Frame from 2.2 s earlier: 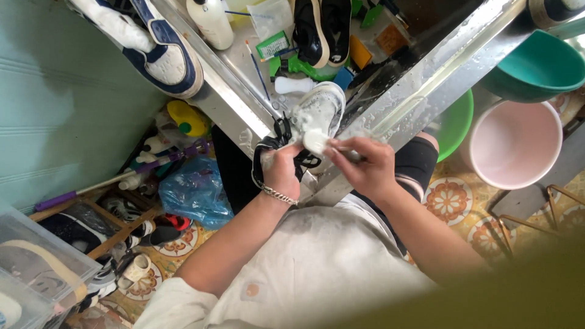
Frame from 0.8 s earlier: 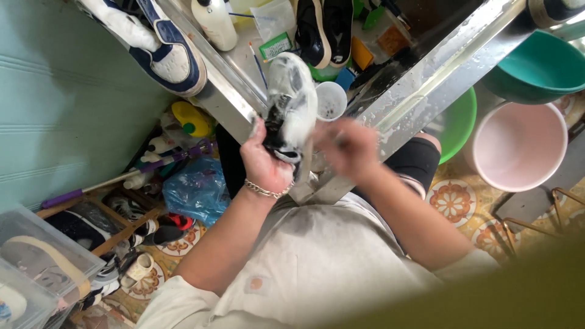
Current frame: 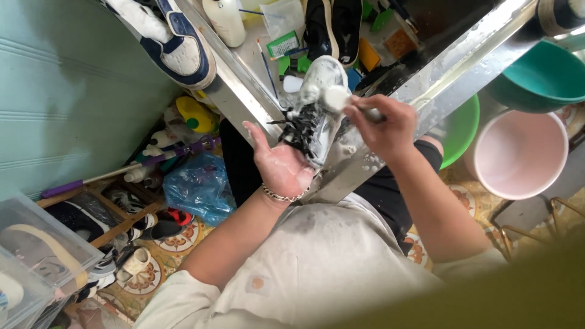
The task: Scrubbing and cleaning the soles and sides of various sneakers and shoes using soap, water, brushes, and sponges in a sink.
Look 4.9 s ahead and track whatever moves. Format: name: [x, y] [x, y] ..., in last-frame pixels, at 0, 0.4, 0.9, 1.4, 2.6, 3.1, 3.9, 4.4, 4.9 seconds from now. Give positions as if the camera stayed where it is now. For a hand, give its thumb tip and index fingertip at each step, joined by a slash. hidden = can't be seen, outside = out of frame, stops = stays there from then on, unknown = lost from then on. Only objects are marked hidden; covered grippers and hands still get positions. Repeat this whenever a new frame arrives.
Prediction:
black and white sneaker: [314, 111] [328, 110] [301, 99] [289, 132] [315, 134] [319, 133] [318, 135] [324, 130] [320, 135]
white-headed scrub brush: [349, 104] [325, 147] [372, 81] hidden [345, 137] [329, 152] [375, 109] [317, 147] [376, 115]
left hand: [250, 126]/[304, 106] [257, 125]/[322, 111] [266, 127]/[296, 130] [311, 166]/[312, 156] [349, 175]/[343, 175] [344, 184]/[339, 184] [359, 178]/[340, 180] [364, 180]/[342, 178] [346, 186]/[345, 182]
right hand: [341, 126]/[347, 122] [328, 141]/[338, 140] [366, 94]/[374, 90] [327, 103]/[324, 96] [353, 136]/[359, 136] [338, 154]/[344, 150] [363, 122]/[374, 122] [325, 147]/[334, 147] [364, 129]/[373, 130]

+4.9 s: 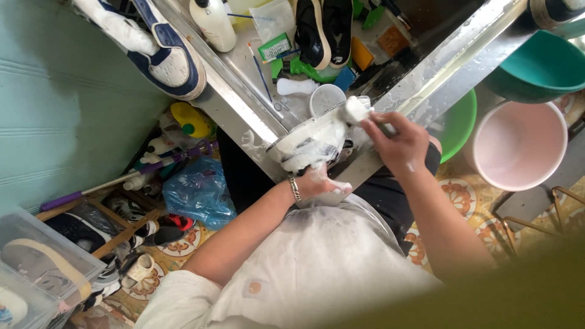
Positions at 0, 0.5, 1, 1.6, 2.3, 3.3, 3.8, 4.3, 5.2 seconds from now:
black and white sneaker: [315, 137] [317, 121] [323, 127] [324, 125] [332, 125] [332, 123] [332, 126] [325, 123] [332, 125]
white-headed scrub brush: [368, 117] [334, 152] [349, 131] [354, 127] [351, 132] [335, 162] [341, 149] [371, 114] [358, 132]
left hand: [343, 187]/[342, 183] [318, 173]/[324, 180] [273, 134]/[312, 114] [260, 133]/[330, 117] [262, 136]/[334, 119] [269, 129]/[333, 113] [263, 127]/[331, 114] [290, 124]/[318, 112] [327, 170]/[328, 174]
right hand: [357, 131]/[366, 132] [344, 147]/[352, 152] [346, 140]/[353, 143] [351, 131]/[362, 130] [343, 139]/[349, 138] [341, 159]/[345, 159] [338, 157]/[345, 155] [366, 122]/[374, 128] [354, 131]/[368, 133]

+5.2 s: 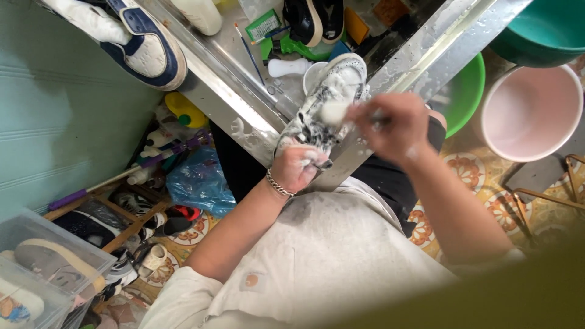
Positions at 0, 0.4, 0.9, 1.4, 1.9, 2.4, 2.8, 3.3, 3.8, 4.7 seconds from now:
black and white sneaker: [324, 108] [314, 105] [306, 102] [300, 107] [309, 109] [298, 105] [307, 104] [319, 88] [313, 96] [271, 119]
white-headed scrub brush: [349, 114] [358, 99] [321, 141] [325, 146] [325, 150] [334, 133] [328, 149] [337, 138] [340, 121] [285, 139]
left hand: [321, 156]/[323, 160] [275, 128]/[301, 104] [293, 135]/[296, 126] [321, 159]/[308, 150] [324, 161]/[314, 132] [322, 148]/[311, 141] [327, 142]/[318, 119] [335, 146]/[307, 105] [302, 113]/[306, 103] [251, 142]/[253, 128]
right hand: [346, 113]/[360, 115] [350, 109]/[356, 116] [326, 130]/[331, 131] [326, 148]/[332, 150] [326, 144]/[335, 145] [332, 139]/[344, 146] [336, 138]/[349, 146] [349, 127]/[352, 138] [343, 123]/[355, 132] [285, 136]/[291, 139]

